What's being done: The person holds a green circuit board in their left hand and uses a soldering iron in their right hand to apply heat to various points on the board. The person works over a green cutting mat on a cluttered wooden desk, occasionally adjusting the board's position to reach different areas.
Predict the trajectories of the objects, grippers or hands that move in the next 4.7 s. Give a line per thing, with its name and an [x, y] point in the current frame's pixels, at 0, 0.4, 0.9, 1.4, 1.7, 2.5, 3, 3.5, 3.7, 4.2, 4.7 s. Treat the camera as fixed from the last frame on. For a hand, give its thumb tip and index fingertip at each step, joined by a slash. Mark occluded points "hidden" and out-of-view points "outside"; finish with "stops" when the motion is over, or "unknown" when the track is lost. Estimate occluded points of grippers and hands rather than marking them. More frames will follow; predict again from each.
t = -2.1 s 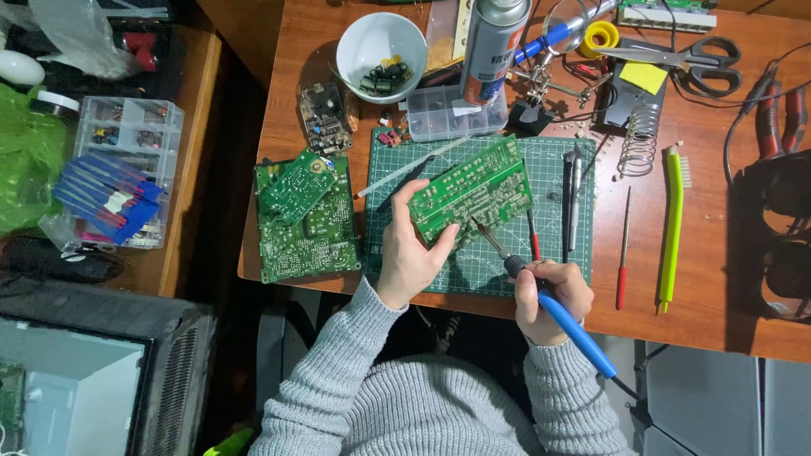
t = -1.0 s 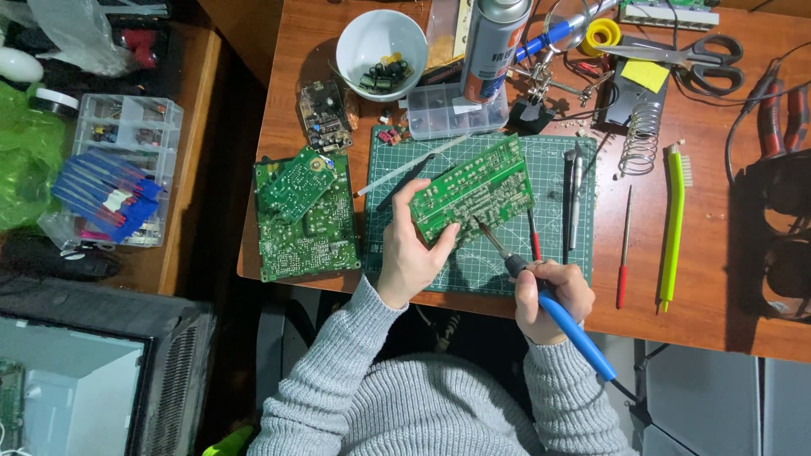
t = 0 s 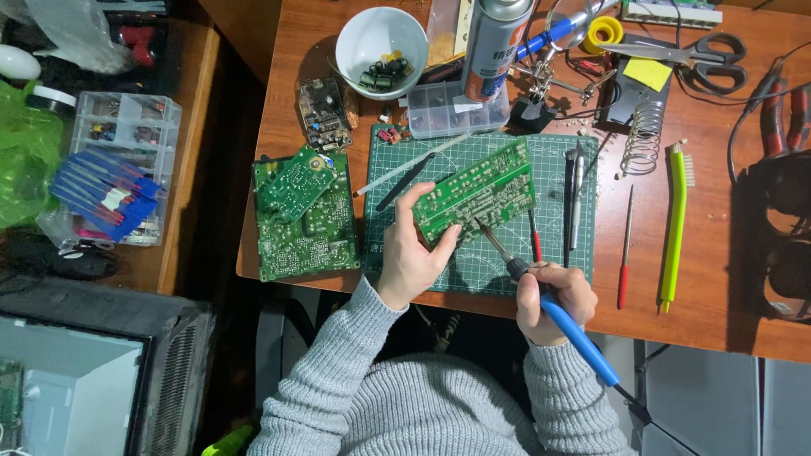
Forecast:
left hand: [455, 227]/[428, 182] [455, 227]/[428, 183] [454, 228]/[427, 183] [455, 227]/[426, 182] [455, 227]/[428, 182] [456, 227]/[427, 181] [454, 227]/[425, 181] [444, 219]/[413, 174] [447, 217]/[411, 171] [449, 218]/[410, 167] [447, 223]/[428, 187]
right hand: [530, 271]/[533, 277] [530, 270]/[532, 276] [531, 269]/[534, 276] [532, 270]/[534, 275] [530, 270]/[532, 276] [533, 269]/[535, 274] [534, 272]/[537, 277] [540, 270]/[543, 275] [536, 267]/[539, 272] [543, 266]/[548, 267] [535, 269]/[538, 272]

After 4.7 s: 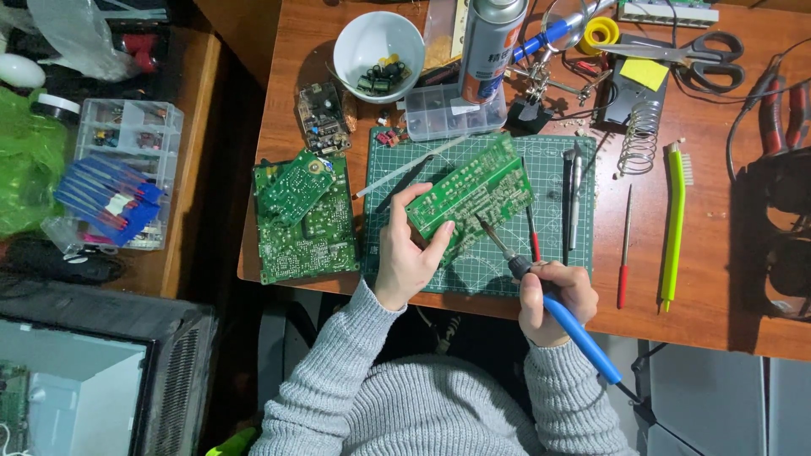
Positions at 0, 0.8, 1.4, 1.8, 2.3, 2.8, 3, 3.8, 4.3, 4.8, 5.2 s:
blue-handled soldering iron: [549, 301] [543, 300] [543, 300] [544, 300] [542, 301] [539, 302] [545, 301] [532, 305] stops
right hand: [533, 269]/[536, 272] [525, 270]/[528, 271] [525, 269]/[527, 272] [525, 268]/[527, 271] [525, 270]/[528, 273] [522, 273]/[523, 275] [531, 269]/[531, 272] [510, 277]/[514, 276] stops

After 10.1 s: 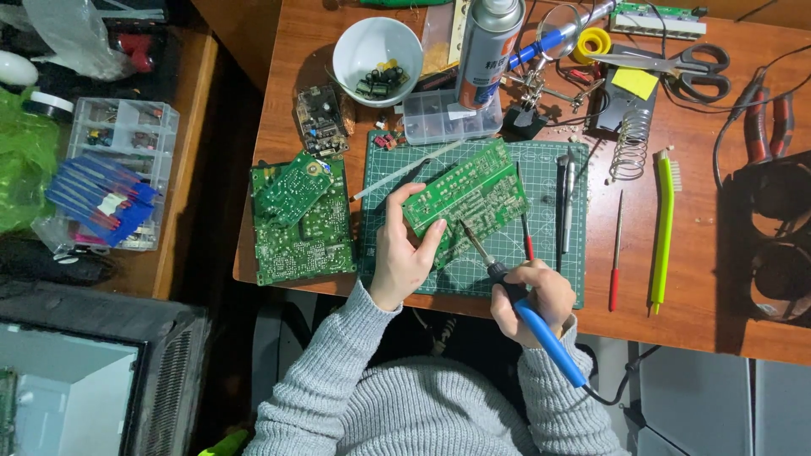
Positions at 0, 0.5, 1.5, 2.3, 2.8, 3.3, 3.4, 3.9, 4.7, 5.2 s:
right hand: [496, 285]/[504, 280] [499, 285]/[507, 280] [499, 284]/[507, 279] [527, 274]/[532, 273] [519, 270]/[522, 278] stops

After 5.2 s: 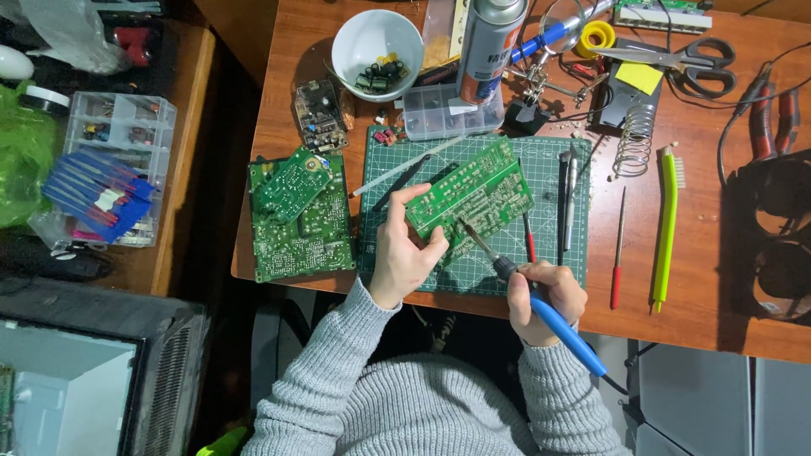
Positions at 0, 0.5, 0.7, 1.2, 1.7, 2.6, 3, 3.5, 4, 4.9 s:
green circuit board: [469, 199] [469, 197] [469, 198] [468, 198] [469, 198] [473, 214] [478, 226] [479, 223] [463, 197] [458, 199]
blue-handled soldering iron: [532, 299] [537, 300] [533, 299] [533, 299] [536, 300] [546, 303] [551, 305] [560, 309] [565, 301] [564, 302]
left hand: [435, 233]/[426, 191] [434, 233]/[427, 190] [433, 233]/[426, 191] [434, 232]/[426, 192] [434, 232]/[426, 192] [440, 219]/[425, 212] [443, 219]/[428, 184] [454, 217]/[449, 197] [449, 216]/[430, 199] [399, 198]/[412, 171]
right hand: [518, 269]/[521, 276] [522, 270]/[526, 277] [519, 270]/[522, 277] [519, 268]/[522, 275] [524, 271]/[526, 277] [538, 276]/[542, 284] [547, 277]/[551, 286] [563, 292]/[565, 289] [570, 283]/[567, 277] [569, 278]/[566, 275]

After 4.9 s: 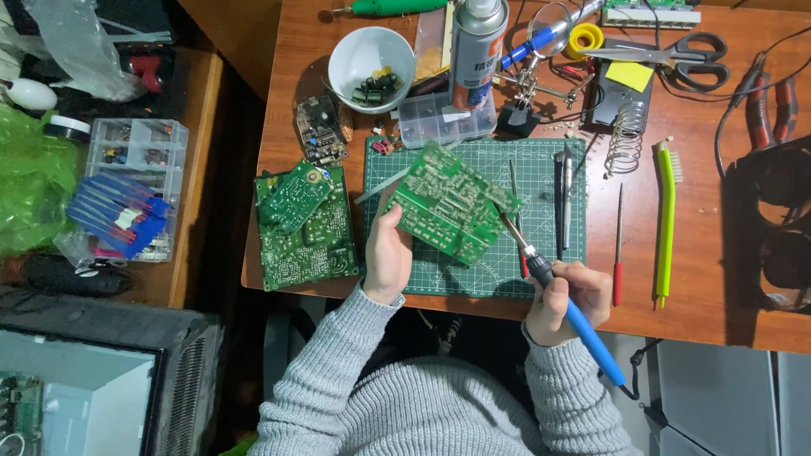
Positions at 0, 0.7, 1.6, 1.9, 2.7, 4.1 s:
green circuit board: [454, 203] [455, 190] [473, 208] stops
blue-handled soldering iron: [563, 300] [561, 302] [542, 290] stops
left hand: [397, 204]/[408, 178] [433, 237]/[393, 172] [444, 242]/[414, 182] [447, 244]/[420, 183] stops
right hand: [566, 276]/[564, 273] [562, 281]/[563, 278] [532, 269]/[538, 270] [534, 266]/[539, 268] [528, 265]/[530, 268] [530, 268]/[532, 273]

